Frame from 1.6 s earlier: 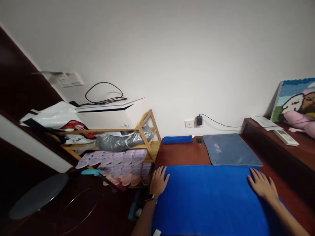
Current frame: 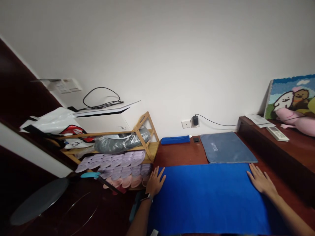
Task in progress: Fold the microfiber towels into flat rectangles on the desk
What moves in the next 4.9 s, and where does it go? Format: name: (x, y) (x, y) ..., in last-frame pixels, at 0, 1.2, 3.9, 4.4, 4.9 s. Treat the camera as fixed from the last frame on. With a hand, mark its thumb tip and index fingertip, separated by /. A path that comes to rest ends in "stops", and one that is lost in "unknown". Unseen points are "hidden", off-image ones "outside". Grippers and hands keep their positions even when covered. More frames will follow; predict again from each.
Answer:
blue microfiber towel: (209, 195) (209, 195) (172, 208) (174, 206) (176, 226)
left hand: (163, 175)/(163, 167) (168, 200)/(169, 188) (145, 235)/(147, 235) outside/(143, 231) (146, 233)/(146, 235)
right hand: (246, 172)/(248, 164) (187, 200)/(186, 184) unknown

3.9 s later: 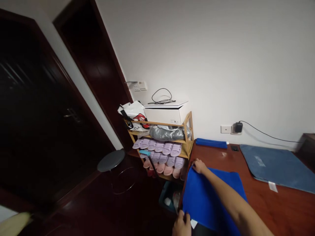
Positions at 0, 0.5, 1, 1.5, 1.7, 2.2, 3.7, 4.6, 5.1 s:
blue microfiber towel: (213, 200) (213, 200) (227, 214) outside outside outside (234, 195) (234, 203) (235, 204)
left hand: (187, 211)/(187, 213) (183, 212)/(183, 209) (193, 208)/(191, 210) (206, 200)/(198, 187) (212, 194)/(205, 182) (219, 196)/(207, 184) (226, 179)/(225, 171) (223, 189)/(223, 178) (221, 196)/(218, 184)

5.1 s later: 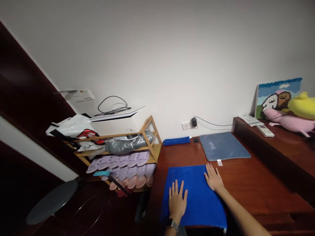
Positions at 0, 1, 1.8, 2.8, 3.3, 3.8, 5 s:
left hand: (185, 191)/(182, 181) (172, 173)/(172, 166) (182, 172)/(181, 165) (183, 190)/(182, 180) (186, 198)/(185, 185) (181, 195)/(179, 185) (186, 172)/(185, 164)
right hand: (205, 173)/(206, 165) (203, 172)/(204, 163) (204, 171)/(204, 163) (206, 185)/(208, 175) (208, 194)/(210, 182) (209, 196)/(210, 184) (204, 170)/(204, 163)

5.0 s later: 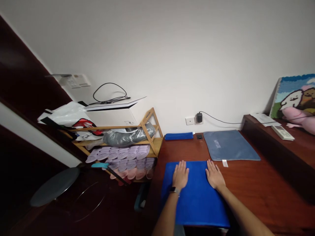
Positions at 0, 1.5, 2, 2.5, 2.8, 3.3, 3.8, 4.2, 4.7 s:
blue microfiber towel: (194, 191) (194, 191) (194, 191) (194, 191) (194, 191) (194, 191) (194, 191) (191, 194) outside
left hand: (188, 170)/(186, 162) (174, 172)/(173, 164) (171, 172)/(170, 164) (202, 169)/(200, 161) (174, 167)/(174, 160) (181, 206)/(184, 192) (165, 224)/(170, 211) (159, 220)/(168, 215) (178, 198)/(179, 194)
right hand: (206, 170)/(207, 162) (207, 172)/(208, 163) (207, 172)/(208, 163) (207, 171)/(207, 163) (207, 171)/(207, 163) (204, 192)/(204, 178) (215, 224)/(210, 208) (226, 226)/(217, 221) (309, 226)/(285, 212)

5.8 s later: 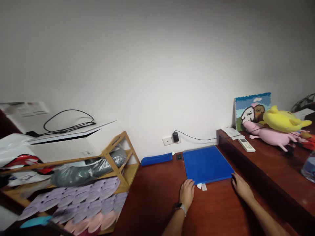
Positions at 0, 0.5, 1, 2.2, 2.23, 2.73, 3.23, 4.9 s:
blue microfiber towel: (157, 159) (157, 159) (155, 162) outside outside outside outside outside
left hand: (192, 185)/(197, 181) (145, 208)/(148, 197) (140, 212)/(146, 199) outside outside outside outside outside
right hand: (233, 179)/(230, 175) (215, 186)/(212, 182) (168, 164)/(166, 161) outside outside outside outside unknown

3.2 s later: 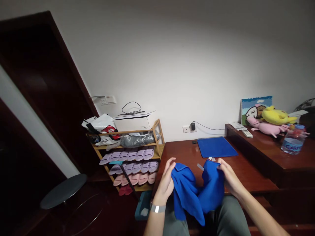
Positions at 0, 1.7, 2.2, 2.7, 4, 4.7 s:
blue microfiber towel: (198, 193) (194, 195) (196, 178) (200, 169) (201, 178) (202, 177)
left hand: (175, 164)/(177, 161) (189, 168)/(191, 173) (144, 156)/(145, 156) (156, 148)/(154, 149) (158, 189)/(160, 190) (168, 169)/(168, 163)
right hand: (215, 166)/(221, 168) (196, 181)/(197, 177) (258, 155)/(256, 153) (247, 139)/(249, 143) unknown

